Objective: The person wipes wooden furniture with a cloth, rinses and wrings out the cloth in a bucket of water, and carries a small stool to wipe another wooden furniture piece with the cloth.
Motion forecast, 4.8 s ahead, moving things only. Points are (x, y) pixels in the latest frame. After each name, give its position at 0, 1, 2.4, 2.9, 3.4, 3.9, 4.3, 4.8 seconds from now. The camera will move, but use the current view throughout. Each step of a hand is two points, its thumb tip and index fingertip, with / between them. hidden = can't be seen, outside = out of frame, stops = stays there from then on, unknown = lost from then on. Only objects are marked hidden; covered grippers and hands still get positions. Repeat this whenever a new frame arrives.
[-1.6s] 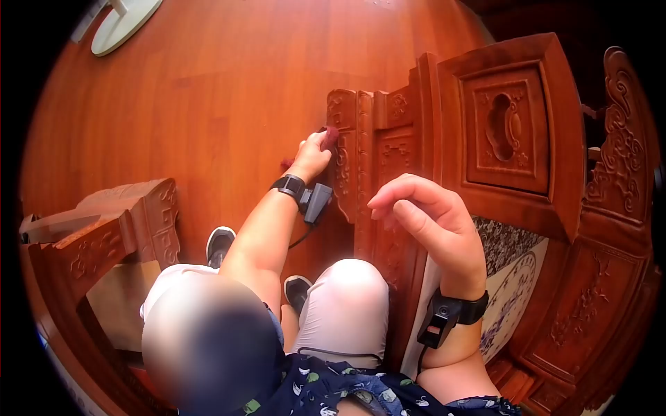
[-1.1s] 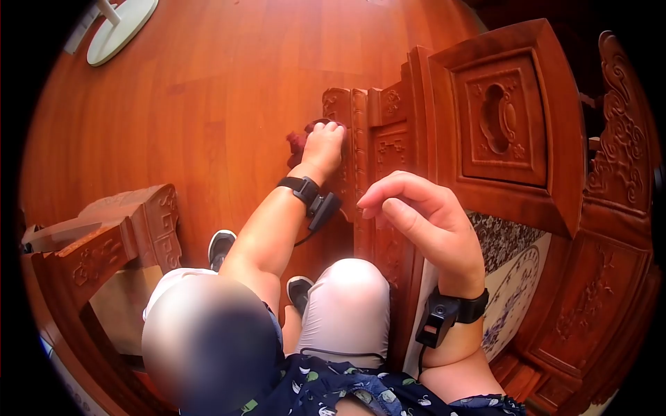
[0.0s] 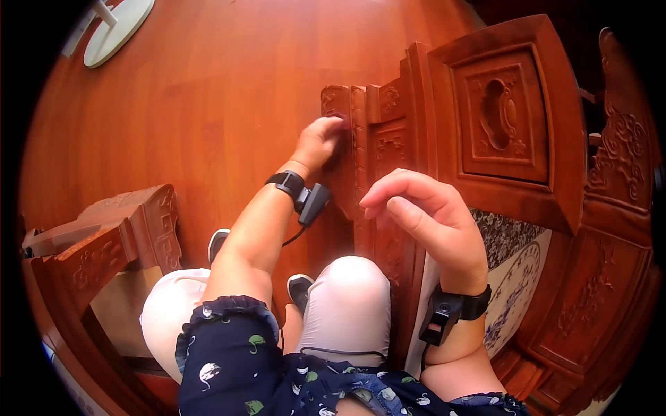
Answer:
dark red cloth: (337, 135) (332, 141) (328, 140) (317, 144) (318, 144) (324, 153) (318, 150) (318, 149)
left hand: (337, 134)/(343, 122) (339, 144)/(335, 136) (332, 157)/(342, 148) (331, 156)/(339, 146) (330, 160)/(337, 145) (324, 156)/(324, 146) (333, 161)/(334, 149) (332, 163)/(337, 150)
right hand: (395, 202)/(372, 205) (445, 176)/(417, 170) (425, 189)/(401, 186) (422, 189)/(397, 186) (423, 191)/(396, 189) (417, 193)/(393, 192) stops

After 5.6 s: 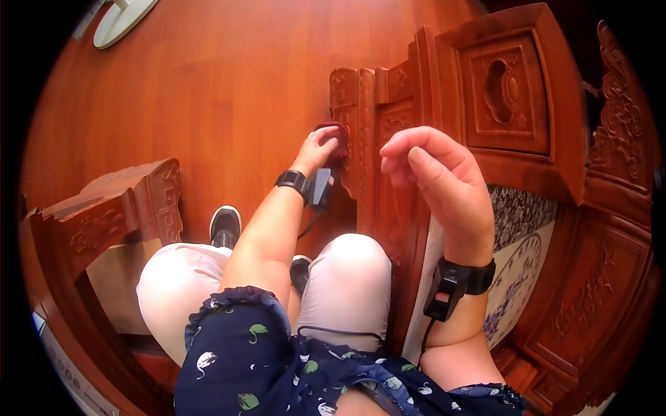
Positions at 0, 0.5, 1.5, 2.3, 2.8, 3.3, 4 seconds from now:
dark red cloth: (335, 140) (336, 155) (346, 172) (318, 184) (320, 190) (328, 197) (341, 185)
left hand: (336, 138)/(337, 130) (341, 156)/(338, 146) (357, 176)/(354, 169) (354, 186)/(353, 182) (344, 192)/(342, 188) (338, 193)/(335, 191) (342, 177)/(332, 175)
right hand: (417, 150)/(391, 148) (419, 151)/(392, 147) (316, 90)/(313, 91) (324, 87)/(328, 90) (321, 94)/(325, 102) (321, 98)/(326, 102) (320, 110)/(324, 107)

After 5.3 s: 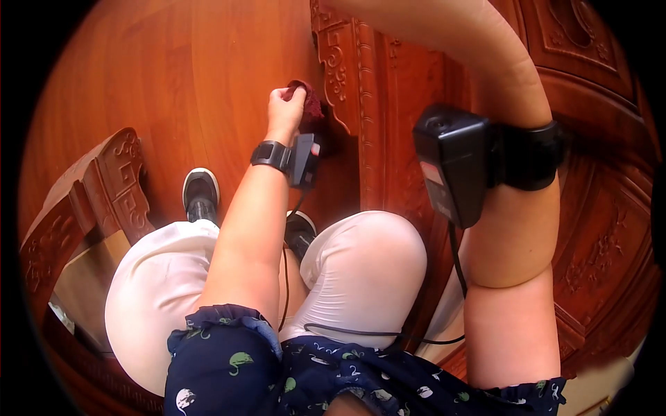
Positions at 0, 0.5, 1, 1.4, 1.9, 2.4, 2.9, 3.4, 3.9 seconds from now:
dark red cloth: (308, 102) (333, 127) (337, 137) (338, 132) (332, 119) (312, 95) (309, 107) (318, 108) (314, 121)
left hand: (302, 87)/(293, 90) (340, 141)/(334, 126) (329, 125)/(334, 132) (344, 134)/(346, 127) (346, 123)/(337, 117) (326, 100)/(309, 99) (310, 102)/(316, 100) (318, 109)/(321, 127) (310, 116)/(323, 111)
right hand: outside outside outside outside/(329, 2) outside/(320, 3) outside/(320, 4) (303, 0)/(309, 9) outside/(329, 5) outside/(326, 3)

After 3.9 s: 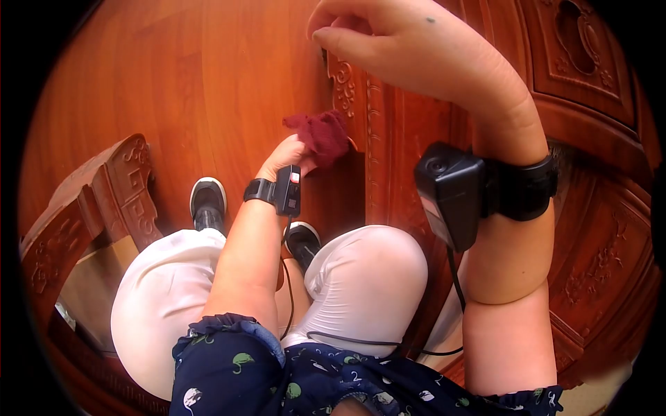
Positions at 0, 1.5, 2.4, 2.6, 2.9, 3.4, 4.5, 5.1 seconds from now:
dark red cloth: (323, 136) (321, 108) (316, 105) (326, 121) (317, 123) (319, 118) (306, 51) (303, 67)
left hand: (319, 132)/(332, 126) (335, 116)/(328, 119) (332, 103)/(325, 112) (338, 116)/(334, 130) (314, 107)/(318, 119) (334, 118)/(330, 130) (328, 55)/(318, 69) (330, 71)/(332, 83)
right hand: (338, 30)/(345, 36) (340, 28)/(350, 40) (325, 26)/(339, 39) (319, 40)/(319, 33) (331, 41)/(328, 31) (331, 27)/(327, 21) outside outside

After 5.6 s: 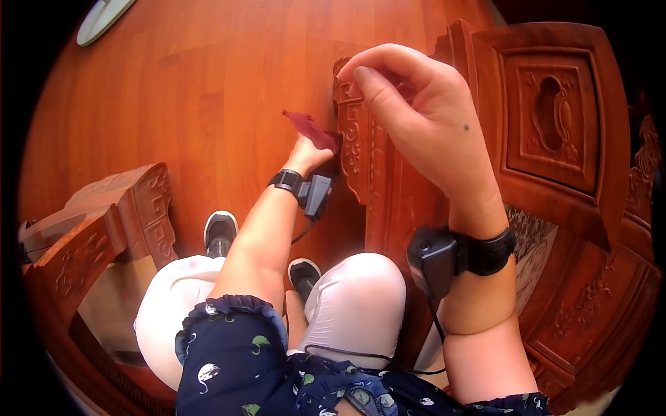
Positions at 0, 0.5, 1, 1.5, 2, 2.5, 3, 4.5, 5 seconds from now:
dark red cloth: (313, 131) (316, 119) (326, 114) (329, 119) (331, 124) (333, 131) (321, 153) (331, 142) (330, 133)
left hand: (331, 148)/(315, 130) (331, 122)/(315, 119) (340, 117)/(332, 116) (344, 137)/(342, 144) (339, 150)/(329, 127) (330, 152)/(334, 147) (317, 176)/(327, 169) (338, 154)/(338, 141) (328, 154)/(330, 150)
right hand: (366, 75)/(354, 74) (362, 79)/(356, 82) (352, 85)/(350, 87) (361, 87)/(355, 87) (359, 91)/(355, 90) (360, 94)/(355, 88) (359, 100)/(356, 98) (355, 109)/(357, 102) (353, 112)/(354, 106)

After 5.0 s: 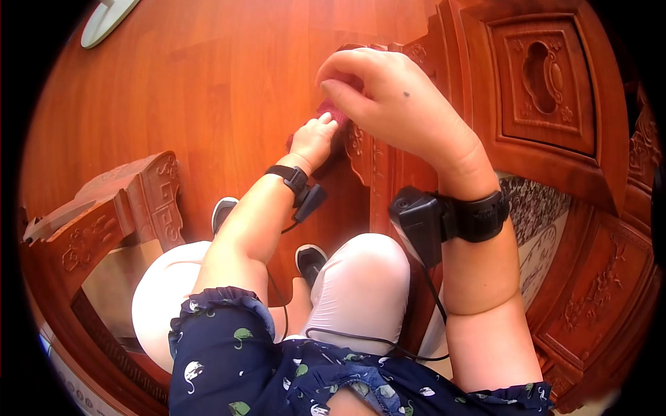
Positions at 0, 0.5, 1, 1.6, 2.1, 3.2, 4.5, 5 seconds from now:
dark red cloth: (330, 116) (332, 129) (342, 130) (342, 127) (339, 129) (334, 119) (331, 103) (324, 104)
left hand: (329, 137)/(331, 132) (332, 130)/(339, 119) (352, 110)/(346, 109) (348, 110)/(348, 110) (343, 117)/(338, 114) (358, 118)/(359, 113) (355, 111)/(348, 107) (358, 109)/(359, 105)

